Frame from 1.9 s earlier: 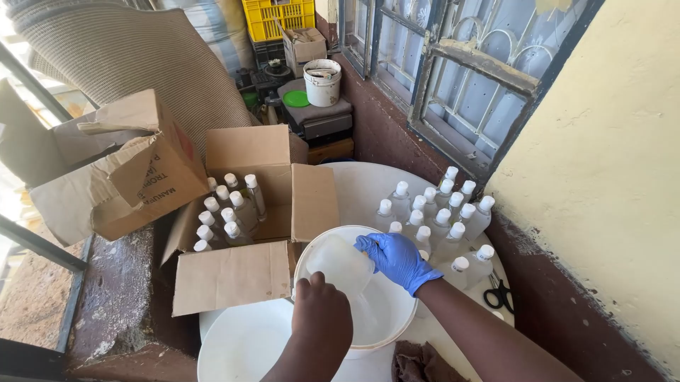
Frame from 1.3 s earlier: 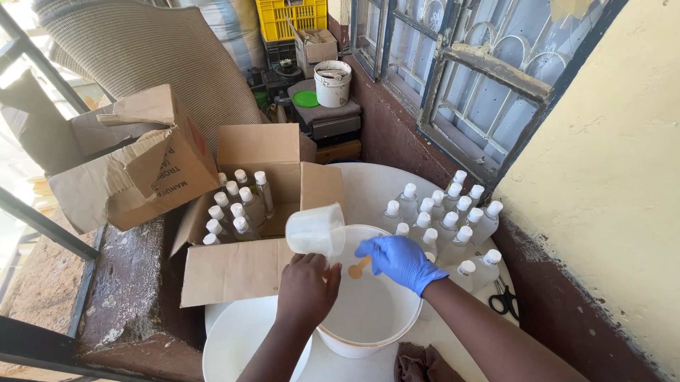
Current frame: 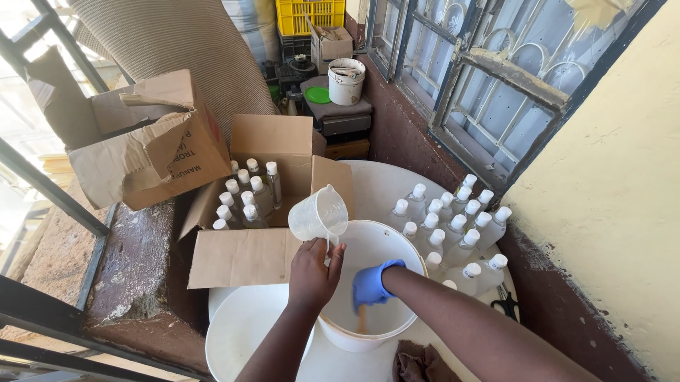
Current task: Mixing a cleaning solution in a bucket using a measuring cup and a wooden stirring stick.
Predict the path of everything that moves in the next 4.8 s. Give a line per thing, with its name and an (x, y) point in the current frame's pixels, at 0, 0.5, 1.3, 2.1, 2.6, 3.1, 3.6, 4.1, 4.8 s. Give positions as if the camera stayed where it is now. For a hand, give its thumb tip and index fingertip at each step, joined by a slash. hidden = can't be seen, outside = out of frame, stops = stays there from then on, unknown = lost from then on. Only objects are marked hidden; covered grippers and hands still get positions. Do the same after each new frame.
wooden stirring spoon: (362, 316) (334, 298) (353, 317) hidden hidden (336, 310) hidden hidden (335, 300)
right hand: (361, 305)/(374, 308) (340, 285)/(350, 292) (346, 306)/(345, 312) (349, 287)/(353, 297) (352, 308)/(357, 321) (336, 295)/(335, 308) (343, 277)/(344, 288) (360, 275)/(363, 284) (342, 289)/(338, 301)

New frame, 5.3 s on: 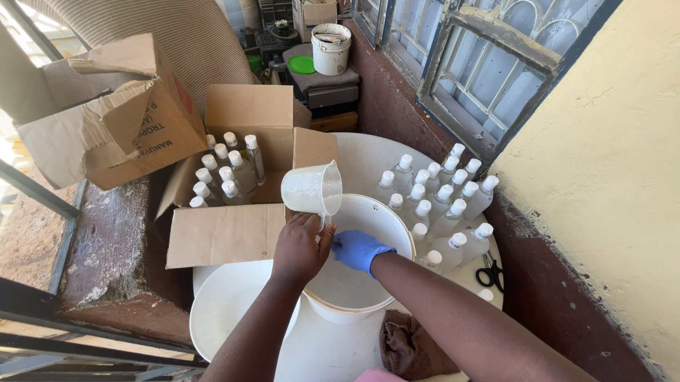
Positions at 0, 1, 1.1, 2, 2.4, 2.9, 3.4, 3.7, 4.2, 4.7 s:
wooden stirring spoon: (334, 262) (351, 242) hidden hidden hidden hidden hidden hidden hidden hidden
right hand: (334, 253)/(334, 253) (352, 246)/(360, 250) (349, 283)/(357, 290) (353, 269)/(356, 279) (341, 245)/(345, 250) (351, 257)/(358, 261) (363, 271)/(369, 274) (335, 254)/(335, 256) (337, 254)/(339, 260) (351, 246)/(355, 250)

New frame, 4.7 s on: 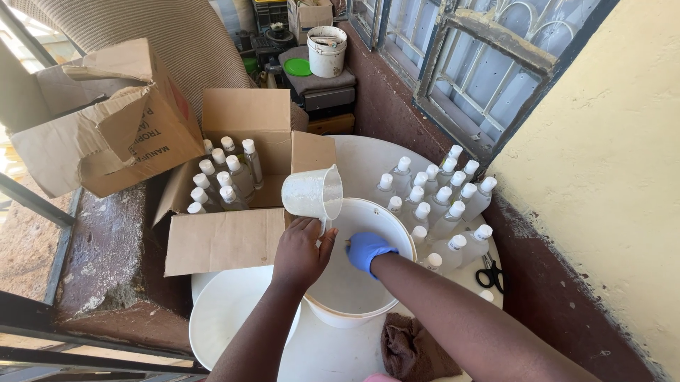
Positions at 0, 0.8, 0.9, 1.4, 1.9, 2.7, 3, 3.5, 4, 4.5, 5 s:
wooden stirring spoon: hidden (330, 275) (345, 245) (353, 240) (343, 244) (342, 300) (351, 291) (364, 279) (341, 266) (346, 271) (352, 276)
right hand: (350, 250)/(353, 254) (327, 271)/(334, 279) (342, 256)/(349, 260) (354, 245)/(361, 249) (339, 246)/(347, 252) (337, 283)/(340, 285) (346, 251)/(350, 250) (344, 251)/(346, 251) (341, 246)/(349, 247) (355, 255)/(360, 256) (351, 253)/(358, 259)

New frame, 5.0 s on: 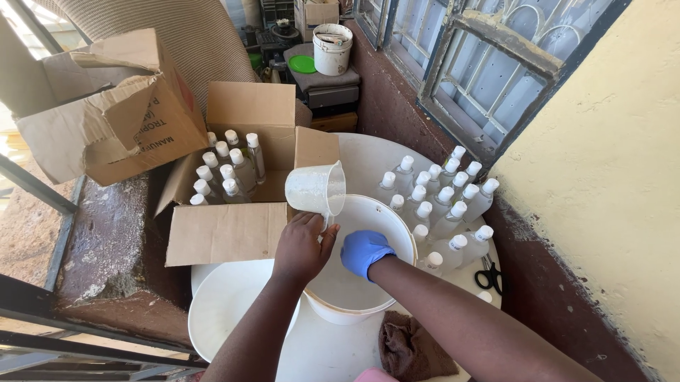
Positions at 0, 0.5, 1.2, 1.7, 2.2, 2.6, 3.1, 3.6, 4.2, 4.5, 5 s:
wooden stirring spoon: (352, 273) (357, 278) (322, 275) (321, 277) (324, 276) (338, 293) (334, 287) (327, 280) (335, 246) (336, 250) (339, 258)
right hand: (351, 249)/(357, 256) (344, 253)/(352, 258) (330, 254)/(335, 273) (327, 255)/(333, 271) (331, 253)/(336, 267) (333, 273)/(344, 289) (329, 267)/(341, 289) (327, 260)/(338, 280) (328, 247)/(338, 251) (347, 271)/(358, 284) (342, 273)/(350, 286)

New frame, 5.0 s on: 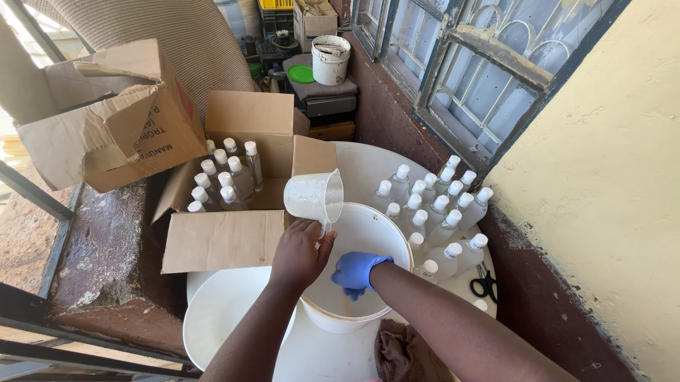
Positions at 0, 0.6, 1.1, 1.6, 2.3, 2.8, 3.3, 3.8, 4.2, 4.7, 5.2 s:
clear plastic measuring cup: (313, 196) (313, 199) (337, 238) (338, 268) (353, 261) (321, 219) (324, 197) (326, 206) (333, 256) (339, 268) (349, 253)
wooden stirring spoon: (336, 266) (339, 277) (372, 256) (373, 253) (367, 226) (367, 244) (369, 240) (368, 239) (372, 251) (371, 259) (375, 250)
left hand: (332, 232)/(318, 247) (332, 233)/(316, 248) (340, 277)/(328, 277) (333, 297)/(331, 301) (354, 282)/(339, 285) (326, 254)/(313, 251) (320, 235)/(315, 236) (322, 248)/(322, 249) (334, 287)/(332, 287) (348, 306)/(341, 308) (354, 272)/(339, 278)
right hand: (340, 281)/(347, 294) (338, 263)/(344, 275) (371, 246)/(392, 252) (370, 240)/(391, 248) (375, 211)/(383, 233) (372, 222)/(379, 243) (376, 215)/(383, 237) (374, 215)/(383, 237) (377, 233)/(388, 250) (377, 245)/(394, 254) (381, 236)/(392, 254)

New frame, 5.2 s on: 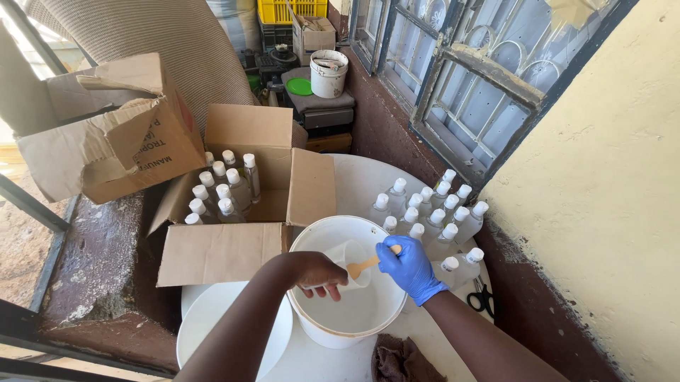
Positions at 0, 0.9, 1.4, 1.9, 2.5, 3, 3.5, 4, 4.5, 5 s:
clear plastic measuring cup: (346, 265) (316, 242) (317, 231) (318, 223) (323, 217) (327, 214) (328, 212) (330, 220) (323, 237) (316, 227)
wooden stirring spoon: (372, 262) (378, 248) (373, 242) (372, 242) (372, 240) (374, 240) (375, 245) (367, 260) (364, 271) (353, 272)
left hand: (351, 284)/(336, 290) (324, 269)/(310, 263) (326, 259)/(312, 252) (328, 251)/(314, 243) (335, 245)/(318, 238) (341, 242)/(319, 238) (342, 241)/(319, 239) (340, 253)/(321, 251) (317, 274)/(313, 281) (348, 285)/(327, 281)
right hand: (378, 248)/(388, 266) (391, 228)/(397, 238) (388, 222)/(389, 232) (388, 221)/(390, 234) (389, 220)/(393, 234) (390, 221)/(393, 234) (388, 224)/(394, 237) (371, 243)/(377, 260) (364, 254)/(383, 266) (362, 268)/(382, 267)

